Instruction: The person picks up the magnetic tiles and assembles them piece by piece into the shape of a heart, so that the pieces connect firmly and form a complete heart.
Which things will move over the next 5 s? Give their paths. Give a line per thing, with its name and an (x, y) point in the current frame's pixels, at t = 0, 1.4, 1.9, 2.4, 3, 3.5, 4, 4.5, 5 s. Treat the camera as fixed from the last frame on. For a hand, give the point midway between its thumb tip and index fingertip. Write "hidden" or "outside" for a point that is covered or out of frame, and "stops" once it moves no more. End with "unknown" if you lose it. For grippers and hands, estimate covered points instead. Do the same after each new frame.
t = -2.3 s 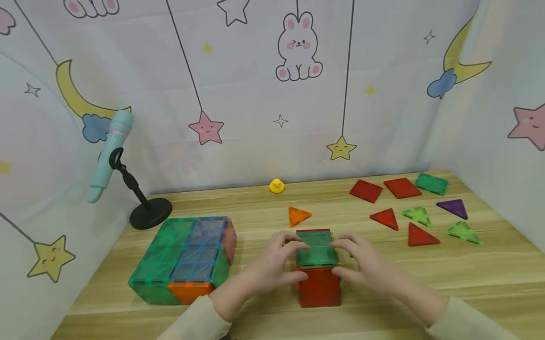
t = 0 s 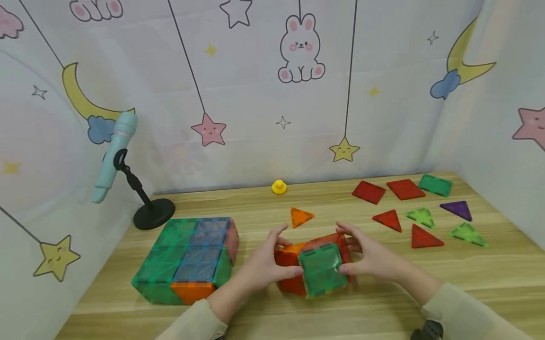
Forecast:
trapezoid magnetic tile assembly: (315, 266) (295, 260) (288, 248) (280, 233) (252, 226) (255, 225) (248, 219) (242, 204) (247, 201)
green and blue magnetic tile box: (188, 258) hidden (193, 263) (199, 267) (217, 276) (218, 277) (216, 270) (228, 251) (239, 248)
orange triangle tile: (300, 217) (300, 217) (300, 217) (300, 217) (300, 217) (300, 217) (300, 217) (294, 217) (327, 226)
right hand: (331, 242) (300, 247) (289, 237) (280, 228) (262, 227) (263, 235) (258, 237) (282, 215) (324, 231)

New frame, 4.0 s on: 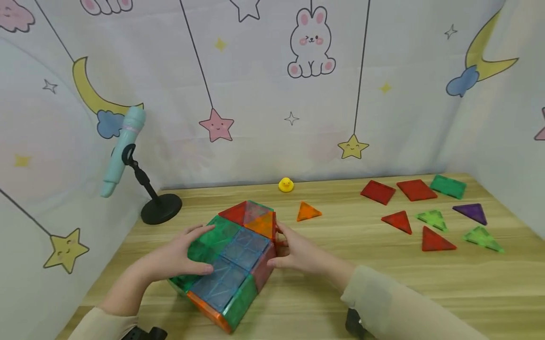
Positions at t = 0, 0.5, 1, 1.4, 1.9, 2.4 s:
trapezoid magnetic tile assembly: (254, 217) (248, 202) (253, 199) (249, 197) (243, 193) (243, 193)
green and blue magnetic tile box: (221, 267) (234, 249) (245, 246) (242, 242) (239, 238) (239, 238)
orange triangle tile: (307, 212) (301, 216) (334, 226) (350, 229) (339, 236) (338, 246)
red triangle tile: (398, 220) (398, 220) (398, 220) (374, 226) (350, 232) (349, 237)
red triangle tile: (434, 241) (434, 241) (434, 241) (434, 241) (434, 241) (408, 242)
left hand: (217, 244) (217, 225) (260, 243) (279, 264) (333, 257) (333, 249)
right hand: (264, 236) (289, 213) (331, 231) unknown

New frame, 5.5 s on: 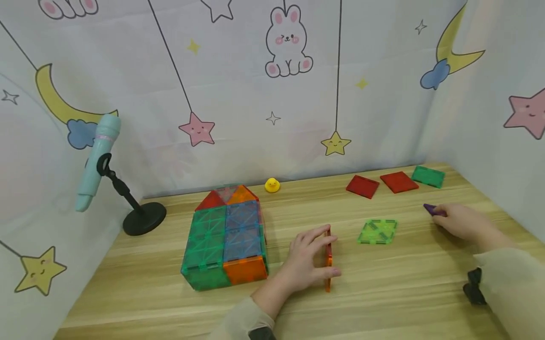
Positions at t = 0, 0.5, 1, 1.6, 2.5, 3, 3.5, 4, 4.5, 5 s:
light green triangle tile: (371, 234) (371, 234) (354, 232) (354, 231) (351, 228) (358, 233) stops
light green triangle tile: (385, 229) (385, 229) (369, 229) (370, 229) (366, 231) (366, 242) (366, 244) (368, 245) (365, 247) (363, 244)
purple triangle tile: (432, 210) (399, 234) (382, 234) (387, 245) (381, 254) (379, 270) (375, 272) (375, 273) (369, 273) (368, 273)
right hand: (426, 214) (390, 226) (365, 227) (369, 221) (364, 223) (361, 232) (358, 233) (355, 231) (353, 236) (347, 235)

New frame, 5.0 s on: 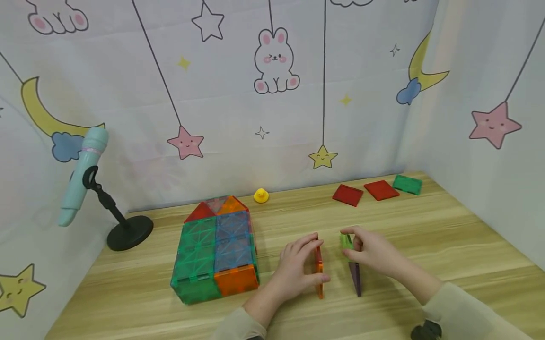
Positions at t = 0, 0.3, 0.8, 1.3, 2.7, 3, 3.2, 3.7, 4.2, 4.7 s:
red square tile: (348, 195) (348, 195) (348, 195) (353, 203) (332, 237) stops
red square tile: (381, 190) (381, 190) (381, 190) (381, 190) (381, 190) (381, 190) (381, 189) (369, 198) (361, 210) (348, 214)
right hand: (335, 240) (337, 239) (350, 207) (350, 211) (338, 216) (365, 205) (367, 205) (362, 208) (359, 218) (347, 215)

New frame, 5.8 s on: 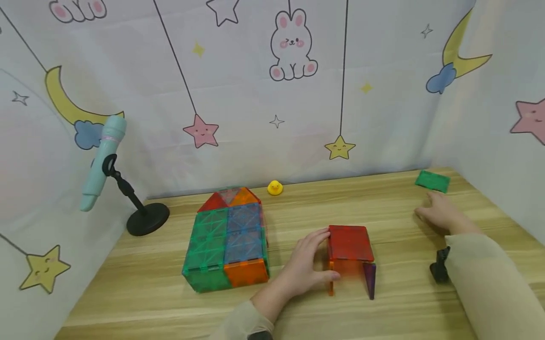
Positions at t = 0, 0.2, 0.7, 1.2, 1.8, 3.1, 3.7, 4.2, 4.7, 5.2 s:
purple triangle tile: (370, 279) (370, 279) (370, 279) (370, 279) (370, 279) hidden hidden (339, 283) (335, 284) hidden
green square tile: (433, 181) (433, 181) (430, 181) (418, 188) (396, 213) (357, 282) (343, 276) (325, 267) (323, 263) (326, 260)
right hand: (414, 199) (412, 199) (416, 196) (408, 196) (383, 213) (345, 275) (352, 247) (348, 241) (351, 240) (354, 230)

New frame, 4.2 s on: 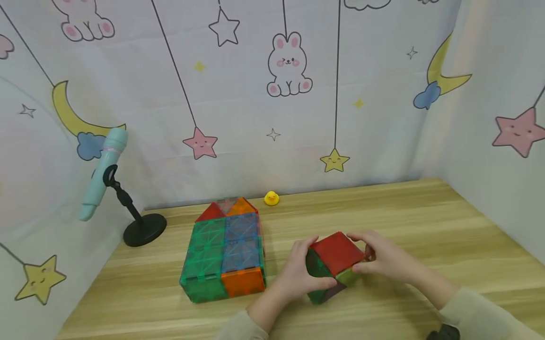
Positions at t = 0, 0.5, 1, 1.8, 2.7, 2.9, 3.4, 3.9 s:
orange triangle tile: hidden hidden hidden (318, 248) (320, 254) (316, 258) (299, 250) hidden
red triangle tile: hidden hidden hidden (338, 246) (336, 246) (329, 245) (309, 236) hidden
red triangle tile: hidden hidden hidden (347, 232) (332, 227) (321, 227) (297, 223) hidden
red square tile: (338, 253) (341, 255) (344, 256) (352, 266) (346, 260) hidden hidden hidden
green square tile: (318, 274) (316, 270) (319, 267) (322, 277) (324, 276) (321, 279) (306, 270) hidden
left hand: (321, 254) (320, 257) (322, 260) (315, 245) (300, 242) (264, 230) (200, 226) unknown
right hand: (342, 249) (344, 248) (348, 239) (350, 237) (341, 242) (329, 244) (308, 235) unknown

